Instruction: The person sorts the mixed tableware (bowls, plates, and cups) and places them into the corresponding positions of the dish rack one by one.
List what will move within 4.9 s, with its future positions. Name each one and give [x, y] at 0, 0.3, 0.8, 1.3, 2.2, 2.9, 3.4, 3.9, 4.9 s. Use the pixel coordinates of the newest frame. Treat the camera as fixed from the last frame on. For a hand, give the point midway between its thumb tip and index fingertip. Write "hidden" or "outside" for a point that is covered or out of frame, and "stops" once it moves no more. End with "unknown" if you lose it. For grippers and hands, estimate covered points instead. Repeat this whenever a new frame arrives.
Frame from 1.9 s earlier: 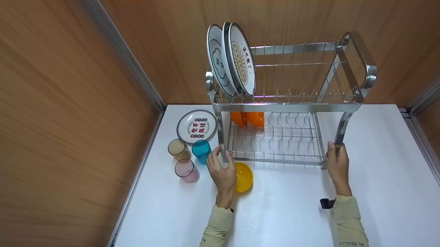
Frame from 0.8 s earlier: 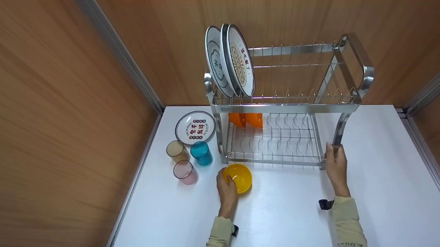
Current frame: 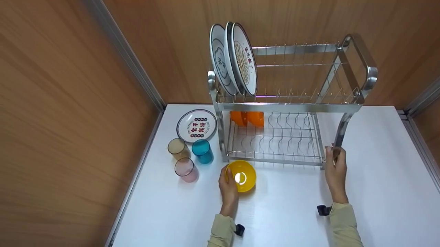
yellow bowl: [241, 176] [247, 176] [255, 176] [268, 176] [282, 176] [281, 174] [277, 173] [272, 168] [265, 145]
left hand: [228, 166] [232, 165] [242, 162] [256, 162] [277, 170] [277, 172] [276, 174] [272, 172] [245, 164]
right hand: [327, 148] [329, 151] [324, 157] [300, 159] [279, 164] [269, 171] [266, 172] [263, 166] [258, 145]

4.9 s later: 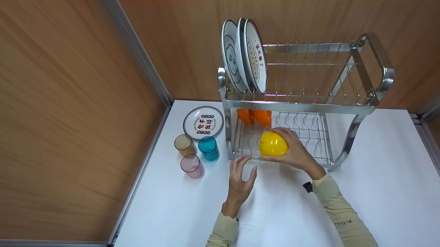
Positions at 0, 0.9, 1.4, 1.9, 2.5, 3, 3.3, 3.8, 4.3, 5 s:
yellow bowl: [273, 145] [266, 125] [261, 120] [258, 116] stops
left hand: [251, 163] [219, 162] [202, 164] [189, 166] stops
right hand: [265, 144] [259, 125] [254, 121] [251, 118] [250, 115] [252, 110] [252, 109] [253, 110] [255, 111] [251, 111]

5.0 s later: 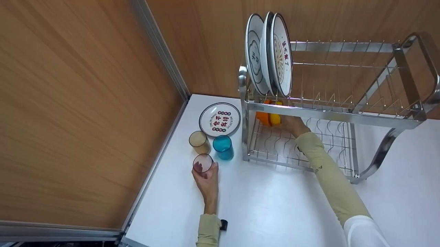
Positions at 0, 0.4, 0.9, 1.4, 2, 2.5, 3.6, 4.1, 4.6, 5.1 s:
pink translucent cup: [203, 165] [203, 166] [210, 166] [219, 169] [233, 170] [245, 172] [265, 181] [271, 183] stops
left hand: [202, 163] [203, 163] [209, 164] [218, 165] [232, 167] [244, 170] [265, 180] [271, 181] [273, 180] [276, 182]
right hand: [271, 112] [271, 115] [271, 115] [271, 116] [270, 118] [272, 130] [268, 158] [262, 174] [259, 181] [260, 180]

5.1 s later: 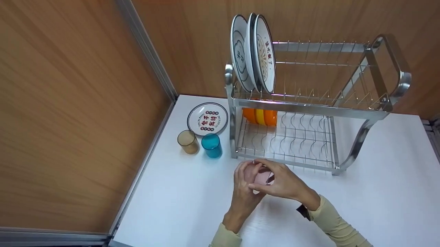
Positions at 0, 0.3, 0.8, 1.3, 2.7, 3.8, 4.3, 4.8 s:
pink translucent cup: [259, 176] [262, 180] [264, 180] [265, 178] [265, 176] [265, 157] [264, 145] [263, 139]
left hand: [264, 176] [267, 178] [262, 176] [258, 175] [268, 170] [253, 148] [235, 141] [213, 140]
right hand: [248, 174] [251, 172] [251, 173] [256, 169] [258, 176] [258, 156] [259, 144] [260, 137]

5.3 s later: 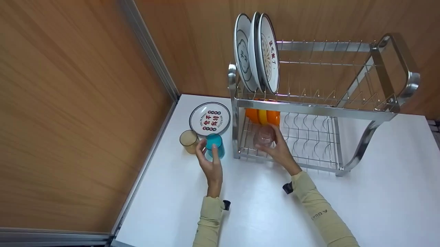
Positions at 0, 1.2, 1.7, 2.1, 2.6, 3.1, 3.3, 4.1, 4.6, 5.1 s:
teal translucent cup: [214, 145] [214, 145] [214, 145] [213, 145] [212, 145] [210, 147] [210, 149] [218, 157] [229, 162] [248, 167]
left hand: [206, 142] [206, 148] [212, 146] [212, 145] [211, 144] [209, 146] [209, 148] [218, 155] [230, 159] [249, 163]
right hand: [260, 135] [256, 134] [259, 135] [259, 136] [261, 137] [265, 139] [267, 141] [269, 147] [264, 153] [260, 155]

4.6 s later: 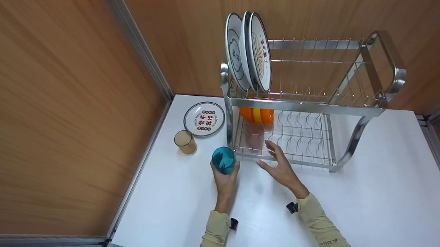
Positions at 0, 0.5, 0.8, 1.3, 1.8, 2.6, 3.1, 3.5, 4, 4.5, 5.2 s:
teal translucent cup: [223, 161] [242, 165] [251, 167] [258, 169] [263, 170] [269, 171] [267, 173] [271, 169] [271, 165] [277, 158] [288, 144]
left hand: [225, 158] [243, 161] [252, 164] [257, 168] [260, 170] [259, 166] [265, 164] [276, 166] [267, 160] [246, 153] [225, 150]
right hand: [258, 152] [255, 153] [254, 154] [246, 167] [255, 165] [275, 164] [266, 171] [265, 167] [266, 162] [273, 153] [286, 139]

